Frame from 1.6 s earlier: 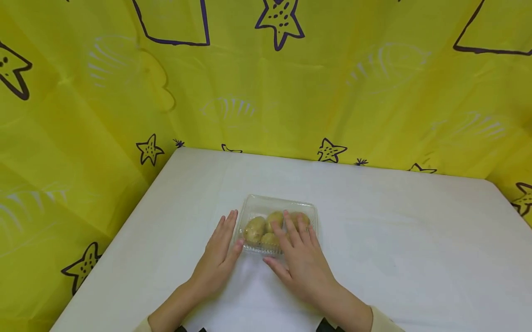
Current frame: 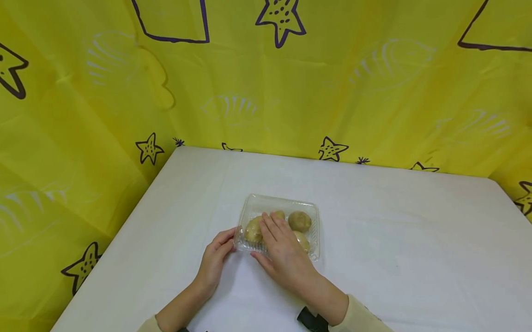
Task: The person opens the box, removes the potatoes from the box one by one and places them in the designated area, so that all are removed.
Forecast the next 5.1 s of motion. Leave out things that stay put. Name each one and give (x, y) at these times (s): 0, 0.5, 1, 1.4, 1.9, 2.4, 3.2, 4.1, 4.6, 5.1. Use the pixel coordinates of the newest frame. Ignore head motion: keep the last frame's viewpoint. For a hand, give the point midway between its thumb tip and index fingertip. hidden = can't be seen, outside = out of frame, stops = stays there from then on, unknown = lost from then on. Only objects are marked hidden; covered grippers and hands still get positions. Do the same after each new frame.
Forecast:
right hand: (260, 239) (260, 237) (260, 238) (260, 238) (260, 238) (260, 236) (265, 239) (278, 243) (290, 245) (298, 246)

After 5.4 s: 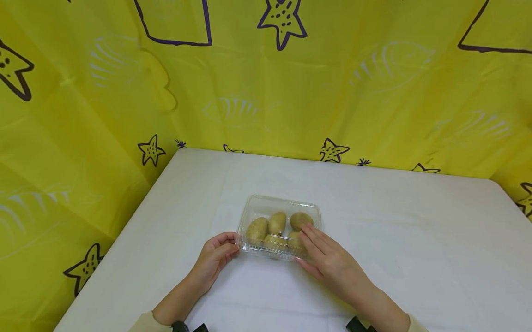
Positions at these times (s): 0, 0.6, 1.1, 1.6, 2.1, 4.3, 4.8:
clear plastic clamshell box: (280, 226) (280, 226) (280, 226) (280, 225) (281, 222) (283, 211) (282, 210)
right hand: (302, 248) (305, 247) (308, 245) (309, 239) (317, 204) (320, 189) (321, 188)

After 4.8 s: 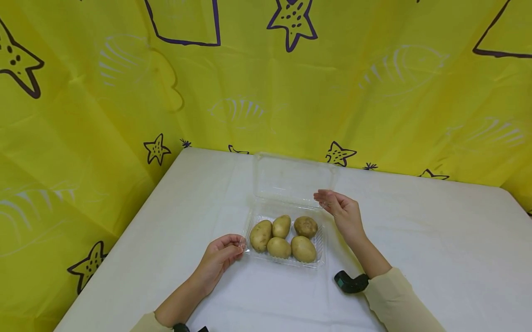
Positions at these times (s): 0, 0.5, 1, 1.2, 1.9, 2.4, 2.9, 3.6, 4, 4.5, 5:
right hand: (327, 192) (326, 191) (325, 191) (324, 193) (324, 200) (324, 202) (324, 201) (326, 202) (329, 204) (338, 201) (328, 207)

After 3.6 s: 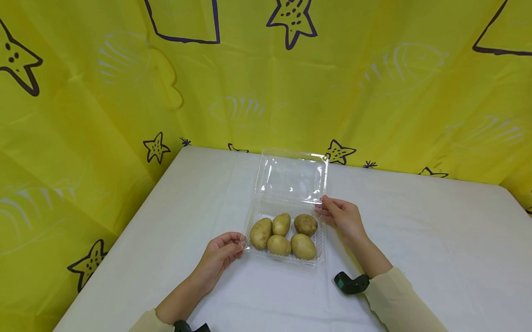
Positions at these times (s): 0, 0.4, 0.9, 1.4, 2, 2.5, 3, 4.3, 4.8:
right hand: (326, 200) (329, 202) (338, 199) (328, 205) (319, 213) (311, 217) (311, 222) (312, 233) (312, 229)

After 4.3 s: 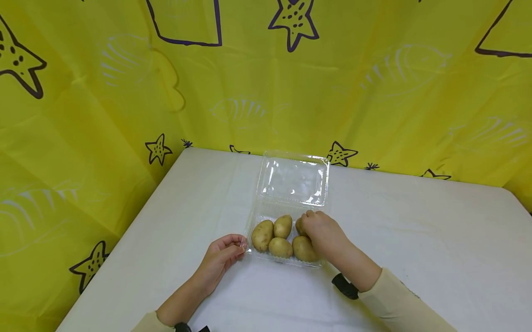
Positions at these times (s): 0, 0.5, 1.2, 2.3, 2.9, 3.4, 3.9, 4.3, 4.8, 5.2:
round darker brown potato: (307, 226) (307, 225) (307, 221) (322, 215) (333, 215) (341, 215) (342, 218) (342, 220) stops
right hand: (313, 235) (314, 231) (312, 231) (324, 220) (335, 220) (343, 219) (344, 221) stops

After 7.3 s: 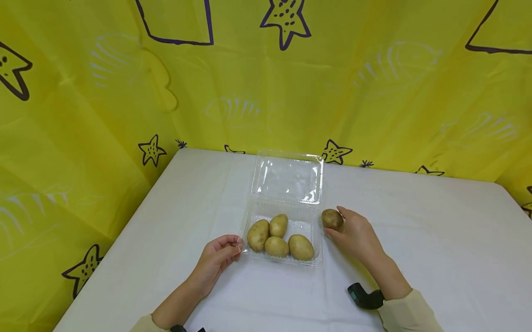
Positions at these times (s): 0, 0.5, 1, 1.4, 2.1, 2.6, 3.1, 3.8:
right hand: (337, 220) (338, 217) (332, 217) (322, 220) (314, 225) (312, 227) (305, 232) (300, 236)

